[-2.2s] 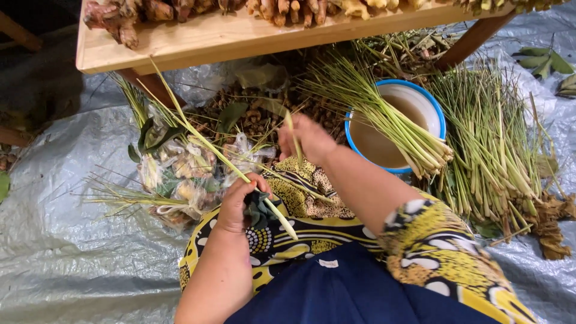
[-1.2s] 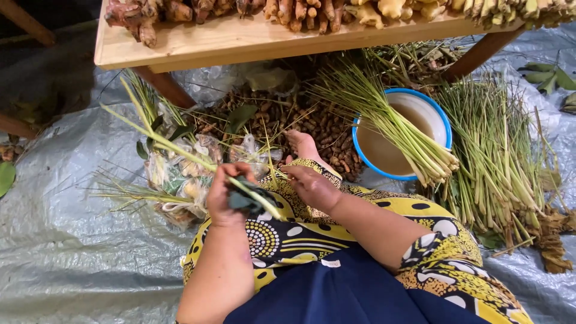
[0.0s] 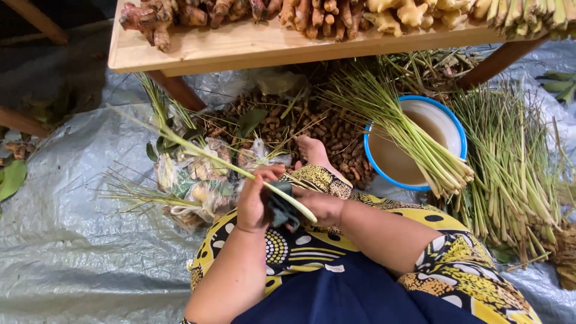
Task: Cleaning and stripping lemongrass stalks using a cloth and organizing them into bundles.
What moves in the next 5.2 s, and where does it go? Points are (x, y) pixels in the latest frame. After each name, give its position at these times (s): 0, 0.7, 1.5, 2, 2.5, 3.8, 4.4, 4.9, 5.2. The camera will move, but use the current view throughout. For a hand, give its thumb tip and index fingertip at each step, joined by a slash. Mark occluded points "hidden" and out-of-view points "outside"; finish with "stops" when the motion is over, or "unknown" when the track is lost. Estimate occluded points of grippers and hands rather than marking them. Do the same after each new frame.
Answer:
dark green cloth: (281, 205) (318, 191) (435, 134) (404, 150) (330, 192) (356, 172) (344, 183) (308, 213) (319, 217)
thick lemongrass stalk: (220, 162) (327, 150) (377, 180) (324, 161) (338, 159) (354, 165) (319, 153) (284, 183) (249, 185)
left hand: (257, 173)/(275, 180) (314, 199)/(324, 212) (336, 218)/(337, 235) (311, 201)/(314, 208) (320, 204)/(325, 212) (325, 213)/(328, 224) (309, 199)/(317, 205) (294, 185)/(317, 190) (235, 173)/(259, 186)
right hand: (290, 210)/(274, 196) (319, 195)/(324, 167) (449, 131)/(440, 135) (417, 152)/(410, 140) (329, 182)/(327, 175) (352, 157)/(339, 161) (328, 175)/(333, 186) (304, 221)/(304, 221) (316, 226)/(314, 206)

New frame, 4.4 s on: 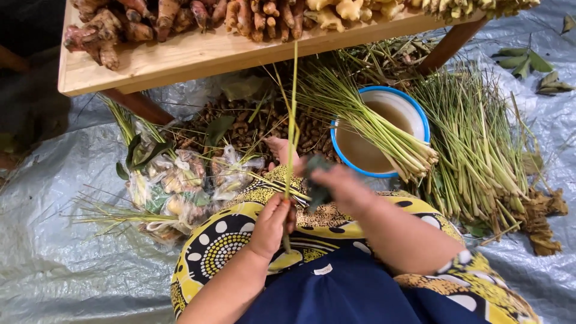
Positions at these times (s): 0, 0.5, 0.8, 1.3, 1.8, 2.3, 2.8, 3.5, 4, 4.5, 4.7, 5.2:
dark green cloth: (316, 180) (286, 213) (297, 216) (297, 204) (316, 176) (333, 171) (336, 154) (357, 127) (319, 166) (283, 204) (304, 189) (399, 130)
thick lemongrass stalk: (291, 153) (258, 187) (223, 192) (218, 167) (244, 153) (287, 139) (315, 148) (223, 145) (260, 153) (284, 152) (307, 155) (345, 183)
left hand: (286, 200)/(294, 205) (266, 188)/(290, 189) (206, 182)/(232, 192) (236, 184)/(258, 188) (253, 187)/(262, 187) (281, 200)/(288, 202) (284, 206)/(290, 211) (225, 194)/(233, 196) (266, 200)/(273, 188) (278, 207)/(289, 204) (292, 213)/(297, 222) (296, 238)/(297, 245)
right hand: (299, 173)/(306, 183) (283, 222)/(283, 222) (295, 226)/(292, 206) (295, 213)/(292, 207) (313, 168)/(308, 160) (328, 154)/(317, 152) (318, 135)/(321, 127) (385, 110)/(381, 118) (305, 131)/(310, 122) (277, 185)/(274, 169) (303, 162)/(298, 152) (440, 99)/(428, 93)

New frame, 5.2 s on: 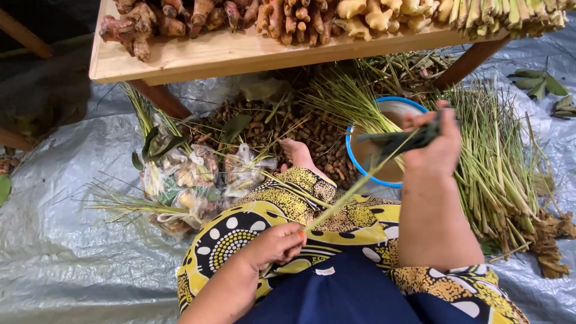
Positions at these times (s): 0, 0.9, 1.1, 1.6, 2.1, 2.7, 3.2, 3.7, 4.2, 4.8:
dark green cloth: (412, 138) (304, 185) (344, 161) (439, 131) (306, 188) (302, 197) (292, 216) (327, 181) (302, 199) (300, 195)
thick lemongrass stalk: (356, 187) (318, 159) (338, 183) (305, 154) (317, 154) (309, 150) (244, 195) (197, 194) (221, 188) (290, 167)
left hand: (302, 238)/(303, 245) (301, 213)/(307, 222) (310, 222)/(312, 231) (288, 212)/(295, 213) (299, 211)/(305, 217) (303, 217)/(310, 227) (267, 194)/(282, 195) (214, 186)/(229, 190) (245, 185)/(252, 183) (313, 226)/(313, 234)
right hand: (456, 110)/(445, 104) (301, 170)/(303, 164) (361, 129)/(361, 131) (478, 126)/(472, 118) (303, 180)/(300, 167) (295, 191)/(292, 175) (288, 225)/(281, 209) (317, 184)/(314, 171) (294, 198)/(291, 191) (288, 196)/(284, 173)

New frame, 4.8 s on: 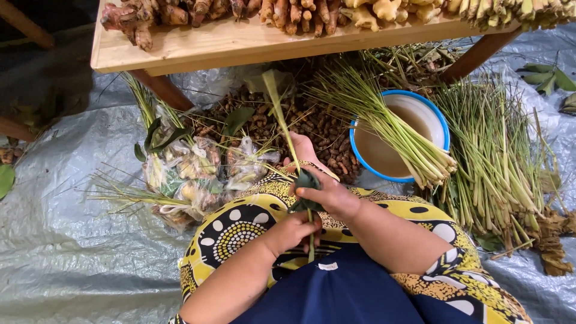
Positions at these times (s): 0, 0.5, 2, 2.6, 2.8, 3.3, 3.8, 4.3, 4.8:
dark green cloth: (306, 191) (421, 97) hidden hidden hidden (334, 195) (334, 194) (335, 194) (327, 201)
thin lemongrass stalk: (279, 172) (279, 172) (279, 172) (312, 171) (318, 151) (380, 135) (360, 122) (354, 119) (353, 116)
left hand: (319, 222)/(318, 230) (316, 232)/(321, 234) (320, 206)/(325, 205) (333, 201)/(322, 207) (323, 196)/(325, 199) (326, 218)/(334, 219) (317, 209)/(321, 206) (312, 204)/(317, 209) (309, 202)/(314, 204)
right hand: (294, 192)/(290, 168) (430, 76)/(457, 51) (439, 158)/(447, 156) (444, 160)/(452, 152) (440, 163)/(452, 154) (345, 178)/(330, 160) (328, 180)/(326, 180) (330, 180)/(327, 180) (317, 183)/(316, 188)

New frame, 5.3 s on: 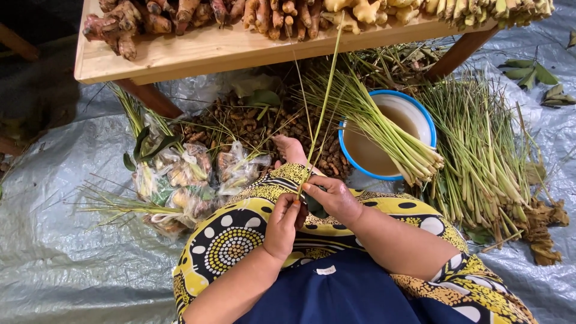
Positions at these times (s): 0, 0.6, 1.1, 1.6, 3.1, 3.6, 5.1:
dark green cloth: (315, 202) (315, 203) (320, 192) (327, 175) (299, 191) (348, 154) (305, 192)
thin lemongrass stalk: (322, 117) (311, 111) (332, 120) (342, 124) (317, 134) (343, 157) (328, 147)
left hand: (294, 200)/(300, 204) (291, 197)/(296, 200) (298, 201)/(305, 206) (308, 206)/(313, 212) (290, 209)/(292, 213) (300, 218)/(298, 221) (293, 216)/(292, 215)
right hand: (307, 182)/(304, 192) (309, 185)/(304, 191) (318, 166)/(316, 159) (320, 175)/(311, 173) (297, 190)/(300, 164) (354, 145)/(375, 125) (310, 176)/(311, 155)

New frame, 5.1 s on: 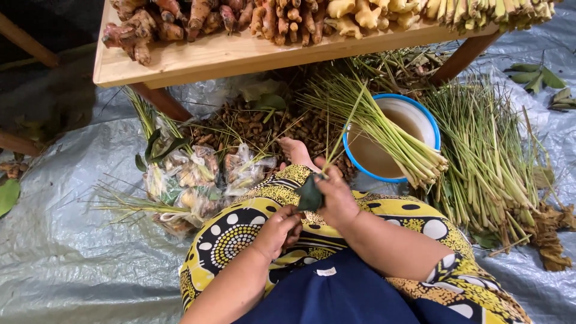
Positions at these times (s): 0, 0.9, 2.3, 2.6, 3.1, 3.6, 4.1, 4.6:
dark green cloth: (311, 193) (353, 158) (300, 215) (303, 218) (313, 180) (310, 194) (299, 204) (301, 201)
thin lemongrass stalk: (335, 148) (296, 137) (255, 152) (214, 175) (201, 174) (207, 187) (205, 177) (272, 160)
left hand: (299, 216)/(298, 216) (290, 205)/(294, 202) (276, 201)/(276, 182) (262, 194)/(277, 198) (261, 191)/(267, 190) (242, 190)/(249, 191) (257, 192)/(264, 194) (305, 218)/(306, 229)
right hand: (316, 177)/(317, 156) (371, 147)/(362, 135) (301, 214)/(292, 200) (303, 213)/(290, 206) (308, 181)/(303, 164) (314, 198)/(302, 191) (303, 205)/(294, 196) (299, 208)/(292, 199)

